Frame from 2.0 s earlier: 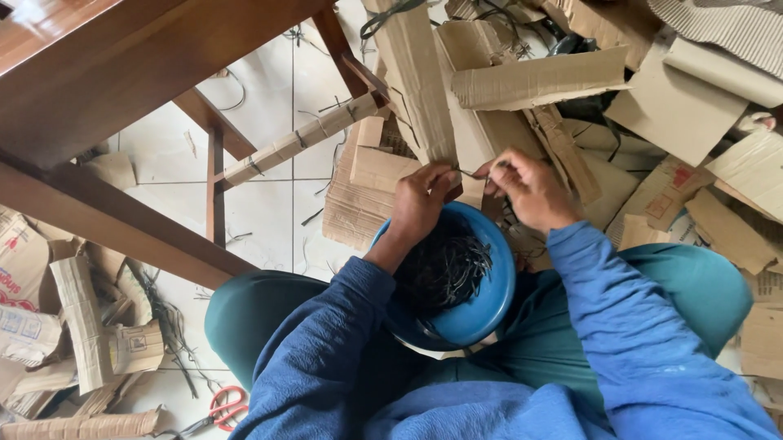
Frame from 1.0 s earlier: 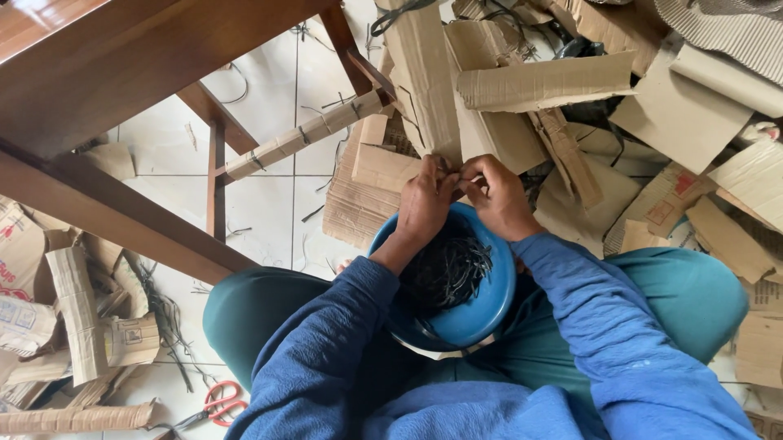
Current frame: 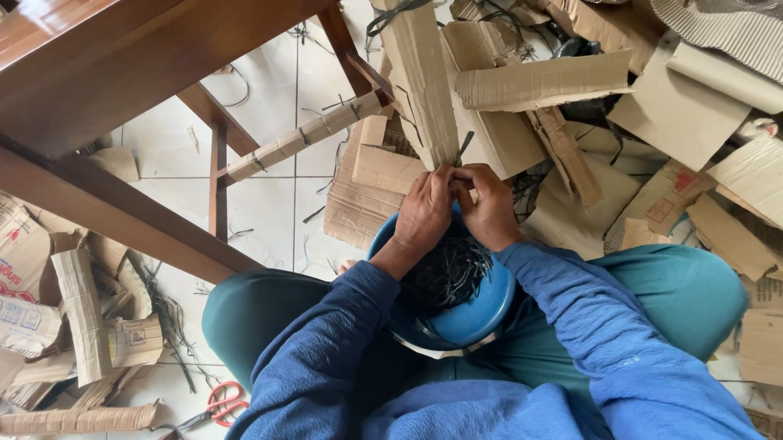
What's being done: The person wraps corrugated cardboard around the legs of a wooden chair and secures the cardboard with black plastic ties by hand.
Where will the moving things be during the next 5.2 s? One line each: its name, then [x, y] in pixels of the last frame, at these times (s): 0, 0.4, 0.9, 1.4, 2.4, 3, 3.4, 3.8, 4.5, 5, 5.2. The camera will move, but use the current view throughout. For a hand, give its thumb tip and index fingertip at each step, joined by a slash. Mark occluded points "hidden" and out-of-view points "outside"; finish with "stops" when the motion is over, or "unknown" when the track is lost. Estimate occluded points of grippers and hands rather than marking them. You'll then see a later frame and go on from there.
black plastic tie: hidden hidden hidden hidden hidden hidden hidden [450, 205] [454, 162] [507, 52] [452, 90]
left hand: [451, 184]/[453, 167] [448, 183]/[445, 169] [446, 183]/[452, 185] [445, 187]/[448, 188] [437, 187]/[437, 187] [419, 175]/[420, 174] [403, 165]/[410, 168] [454, 209]/[452, 207] [449, 153]/[438, 175] [380, 105]/[389, 112] [390, 109]/[402, 115]
right hand: [456, 178]/[453, 169] [454, 179]/[453, 174] [457, 184]/[452, 176] [453, 185]/[454, 177] [469, 159]/[476, 164] [473, 210]/[473, 219] [464, 244]/[470, 245] [466, 233]/[459, 228] [458, 168]/[450, 173] [519, 61]/[515, 66] [458, 91]/[451, 97]

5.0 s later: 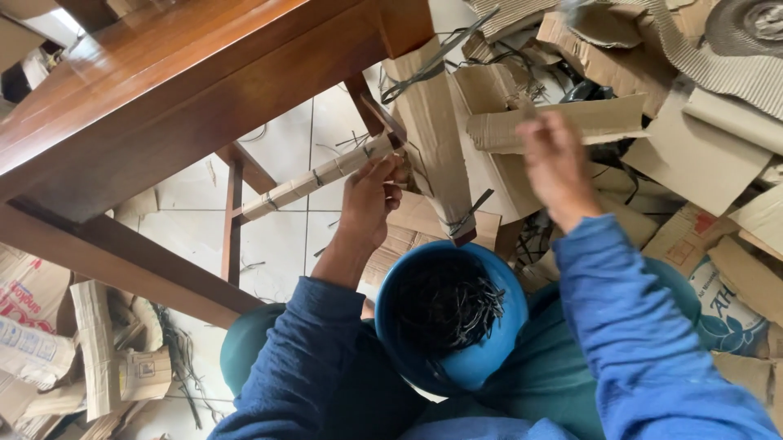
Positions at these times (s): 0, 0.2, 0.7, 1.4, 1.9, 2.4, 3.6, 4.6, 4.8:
black plastic tie: [519, 110] [464, 141] [389, 143] [456, 183] [459, 176] [455, 177] [449, 177] stops
left hand: [393, 157]/[401, 163] [403, 159]/[414, 164] [399, 147]/[408, 149] [445, 182]/[452, 172] [453, 188]/[460, 176] [453, 186]/[458, 178] [444, 188]/[448, 171] [443, 184]/[443, 185] [443, 188]/[442, 192]
right hand: [530, 120]/[526, 122] [469, 143]/[463, 147] [467, 151]/[453, 152] [464, 188]/[471, 191] [456, 187]/[459, 190] [463, 176]/[462, 175] [460, 188]/[463, 187] [450, 177]/[454, 174] [452, 177]/[461, 178]

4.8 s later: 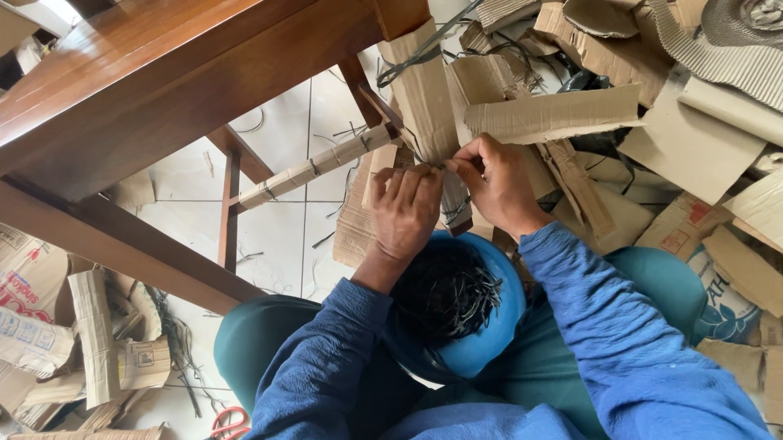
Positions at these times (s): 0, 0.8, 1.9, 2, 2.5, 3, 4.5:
black plastic tie: [440, 165] [441, 165] [450, 167] [451, 168] [450, 169] [450, 170] [485, 171]
left hand: [437, 170]/[436, 175] [442, 170]/[440, 171] [439, 177]/[451, 168] [437, 178]/[449, 169] [438, 178]/[448, 164] [440, 176]/[448, 164] [403, 208]/[393, 188]
right hand: [447, 160]/[456, 161] [451, 165]/[446, 162] [455, 170]/[457, 170] [456, 169]/[457, 170] [457, 164]/[457, 164] [458, 162]/[459, 165] [504, 162]/[514, 161]

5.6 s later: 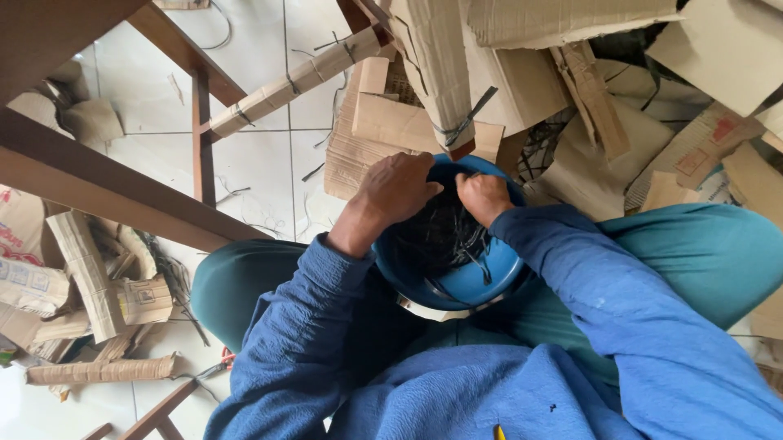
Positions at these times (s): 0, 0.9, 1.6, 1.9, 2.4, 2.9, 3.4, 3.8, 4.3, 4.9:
black plastic tie: hidden [501, 179] [527, 136] [486, 129] outside [466, 35] [465, 26] [470, 83] [448, 80] [458, 84]
left hand: [438, 189]/[421, 180] [479, 208]/[452, 234] [501, 158]/[479, 171] [491, 137]/[466, 152] [381, 55]/[398, 63] [393, 8]/outside [392, 45]/[393, 63] [421, 107]/[417, 111] [448, 91]/[454, 106] [442, 106]/[449, 112]
right hand: [469, 185]/[468, 181] [540, 154]/[555, 154] [560, 113]/[576, 119] [484, 132]/[480, 125] outside [457, 41]/[437, 44] [485, 23]/[473, 34] [485, 108]/[474, 124] [485, 98]/[472, 92] [481, 70]/[479, 80]

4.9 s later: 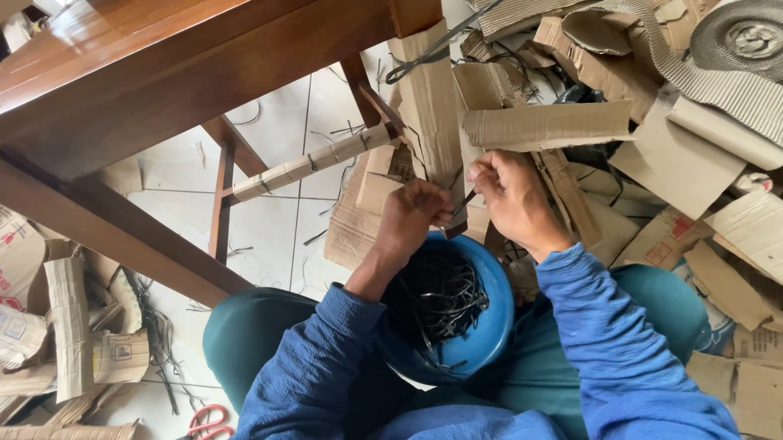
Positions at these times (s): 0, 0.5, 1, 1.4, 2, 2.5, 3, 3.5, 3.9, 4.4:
black plastic tie: [455, 178] [450, 187] [404, 148] [462, 146] [468, 155] [452, 170] [448, 175] [436, 181] [424, 176] [433, 170]
left hand: [442, 194]/[447, 199] [450, 204]/[450, 189] [393, 160]/[398, 148] [407, 168]/[405, 121] [415, 180]/[431, 187] [436, 180]/[445, 184] [435, 177]/[437, 186] [434, 179]/[435, 189] [425, 176]/[425, 184] [437, 176]/[423, 162]
right hand: [475, 170]/[472, 177] [468, 189]/[460, 173] [584, 103]/[579, 108] [456, 144]/[439, 144] [480, 173]/[477, 188] [469, 181]/[470, 181] [454, 204]/[456, 208] [460, 191]/[450, 175] [452, 188]/[431, 168] [446, 177]/[432, 157]

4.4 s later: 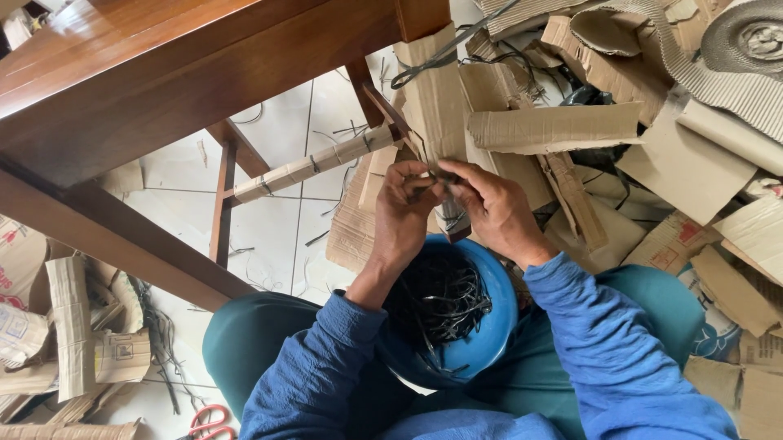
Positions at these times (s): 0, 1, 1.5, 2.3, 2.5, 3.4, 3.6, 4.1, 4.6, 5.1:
black plastic tie: [438, 177] [447, 171] [462, 182] [462, 173] [462, 170] [444, 172] [444, 172] [443, 161] [443, 158] [440, 173]
left hand: [442, 183]/[427, 167] [416, 175]/[416, 180] [462, 176]/[462, 172] [452, 177]/[465, 174] [449, 172]/[458, 166] [441, 191]/[432, 145] [442, 189]/[431, 144] [443, 187]/[431, 146] [441, 180]/[432, 140] [441, 177]/[449, 184]
right hand: [451, 185]/[437, 164] [481, 174]/[491, 179] [467, 197]/[476, 204] [468, 171]/[465, 172] [470, 171]/[468, 177] [454, 173]/[450, 169] [455, 172]/[452, 170] [455, 172]/[449, 169] [446, 177]/[444, 173] [451, 172]/[450, 176]

